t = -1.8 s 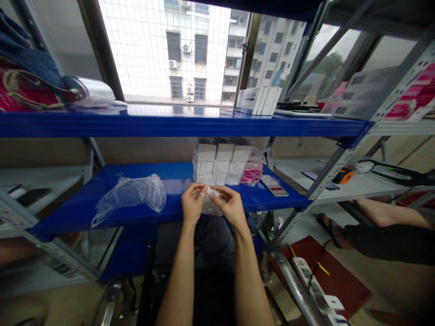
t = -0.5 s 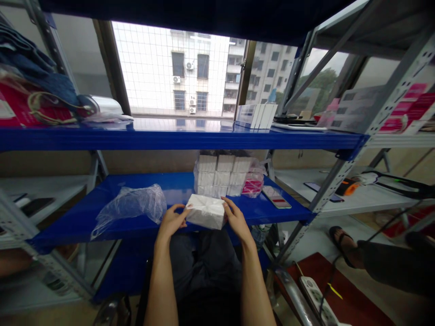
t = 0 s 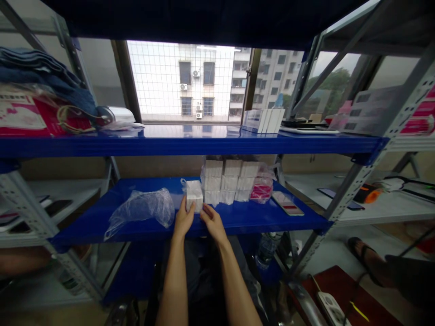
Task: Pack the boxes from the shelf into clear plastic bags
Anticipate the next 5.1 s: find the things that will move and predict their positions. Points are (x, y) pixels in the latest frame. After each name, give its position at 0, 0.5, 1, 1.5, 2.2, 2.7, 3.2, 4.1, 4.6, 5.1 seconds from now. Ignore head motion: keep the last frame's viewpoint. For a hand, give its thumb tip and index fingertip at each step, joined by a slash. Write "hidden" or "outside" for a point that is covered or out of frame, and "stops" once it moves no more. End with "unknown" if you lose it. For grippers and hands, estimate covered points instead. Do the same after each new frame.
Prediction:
clear plastic bag: (143, 208) (143, 208) (143, 208) (153, 211) (190, 219) (202, 215) (203, 214) (206, 217) (207, 218) (206, 224)
left hand: (194, 202)/(187, 195) (196, 199)/(190, 190) (188, 205)/(190, 199) (154, 202)/(157, 198) (175, 215)/(183, 197) (184, 224)/(186, 190) (182, 229)/(183, 194) (191, 225)/(185, 192) (193, 221)/(191, 196) unknown
right hand: (200, 211)/(200, 205) (199, 210)/(196, 205) (198, 215)/(193, 213) (165, 230)/(160, 227) (219, 218)/(213, 220) (230, 213)/(220, 216) (226, 224)/(223, 203) (222, 218)/(221, 201) (225, 218)/(221, 198) (217, 215)/(211, 216)

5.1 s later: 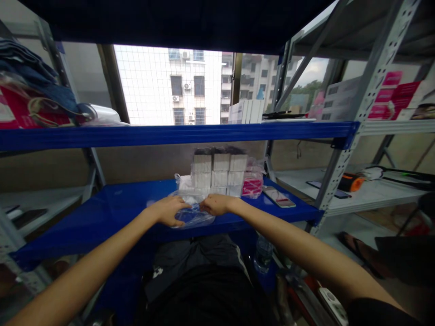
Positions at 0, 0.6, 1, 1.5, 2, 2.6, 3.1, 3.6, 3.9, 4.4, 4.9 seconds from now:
stack of white and blue medicine boxes: (247, 111) (247, 111) (247, 111) (247, 111) (237, 130) (208, 182) (209, 190) (213, 191) (200, 190) (196, 201) (196, 206)
right hand: (208, 210)/(202, 212) (215, 213)/(202, 206) (207, 191)/(201, 192) (242, 88)/(248, 76) unknown

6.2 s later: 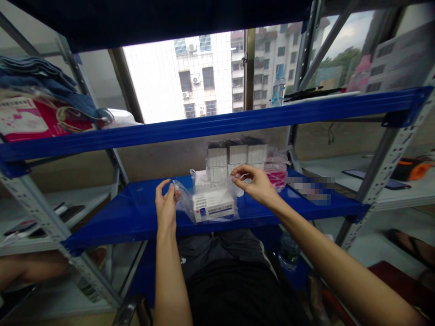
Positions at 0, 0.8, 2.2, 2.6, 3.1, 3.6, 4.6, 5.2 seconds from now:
clear plastic bag: (209, 204) (217, 204) (217, 215) (212, 214) (216, 213) (218, 211) (216, 203) (215, 202)
left hand: (176, 183)/(171, 181) (193, 183)/(194, 180) (217, 192)/(219, 201) (213, 188)/(215, 186) (217, 201)/(217, 192) (213, 194)/(214, 195) (201, 190)/(197, 195) (199, 193)/(194, 196)
right hand: (233, 178)/(232, 176) (238, 175)/(239, 178) (219, 195)/(219, 196) (216, 201)/(215, 203) (220, 199)/(217, 192) (215, 192)/(215, 190) (229, 188)/(232, 185) (231, 195)/(230, 189)

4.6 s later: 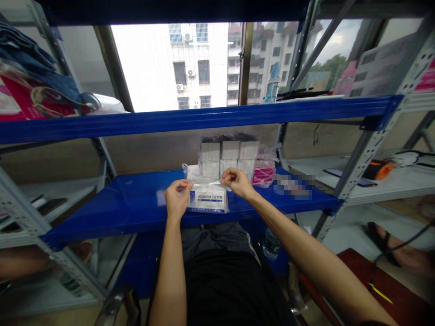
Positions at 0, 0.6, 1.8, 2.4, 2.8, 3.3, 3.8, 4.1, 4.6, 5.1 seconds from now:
clear plastic bag: (207, 196) (206, 195) (172, 185) (188, 160) (190, 163) (190, 162) (189, 155) stops
stack of white and blue medicine boxes: (207, 197) (206, 196) (174, 186) (189, 162) (191, 164) (191, 163) (190, 156) stops
left hand: (193, 183)/(189, 188) (190, 187)/(185, 189) (178, 188)/(172, 181) (188, 163)/(185, 157) (192, 170)/(191, 164) (192, 177)/(189, 166) (194, 187)/(183, 174) (189, 189)/(185, 179) (180, 201)/(178, 203) (182, 203)/(181, 206)
right hand: (220, 182)/(223, 179) (222, 189)/(221, 183) (180, 203)/(182, 188) (192, 171)/(196, 159) (199, 171)/(198, 161) (207, 180)/(203, 169) (205, 189)/(201, 181) (202, 192)/(201, 195) (206, 194)/(209, 202) (209, 191)/(215, 200)

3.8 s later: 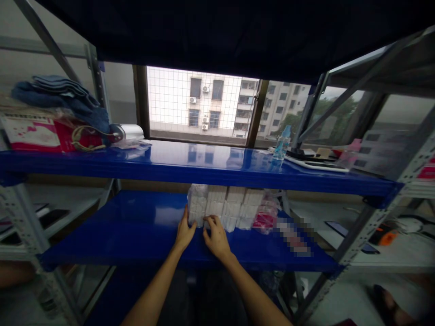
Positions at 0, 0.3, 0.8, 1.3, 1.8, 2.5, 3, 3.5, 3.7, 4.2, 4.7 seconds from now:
clear plastic bag: (198, 199) (198, 199) (198, 199) (198, 199) (198, 199) (198, 199) (198, 199) (197, 192) (194, 192) (172, 219) (195, 240)
stack of white and blue medicine boxes: (198, 200) (198, 200) (198, 200) (198, 200) (198, 200) (198, 200) (198, 200) (197, 193) (194, 193) (172, 220) (195, 241)
left hand: (196, 223)/(187, 206) (191, 224)/(188, 211) (180, 238)/(178, 241) (181, 240)/(180, 244) (181, 240)/(180, 244) (182, 240)/(180, 244) (185, 236)/(184, 240) (187, 237)/(186, 219) (185, 233)/(185, 218) (167, 227)/(164, 216) (187, 239)/(191, 228)
right hand: (207, 231)/(204, 221) (203, 232)/(202, 234) (207, 235)/(209, 246) (210, 234)/(215, 245) (210, 234)/(215, 246) (209, 235)/(214, 246) (208, 235)/(210, 246) (189, 200)/(193, 190) (189, 197)/(186, 192) (187, 218)/(180, 217) (210, 238)/(199, 224)

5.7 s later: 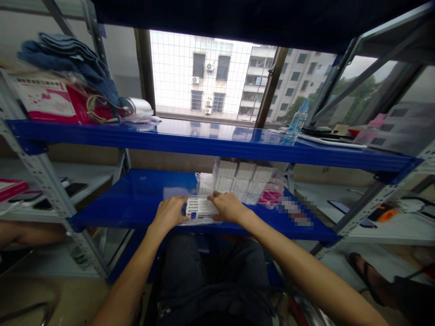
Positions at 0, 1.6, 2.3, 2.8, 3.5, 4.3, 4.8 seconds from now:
stack of white and blue medicine boxes: (202, 208) (210, 191) (278, 114) (273, 120) (275, 122) stops
left hand: (189, 218)/(192, 200) (202, 203)/(182, 171) (274, 124)/(262, 97) (267, 134)/(264, 127) (264, 134)/(259, 135) (250, 166)/(256, 165) (187, 194)/(183, 191)
right hand: (216, 218)/(209, 202) (220, 202)/(216, 176) (302, 126)/(302, 100) (265, 124)/(295, 109) (271, 128)/(290, 112) (284, 122)/(291, 130) (223, 188)/(230, 190)

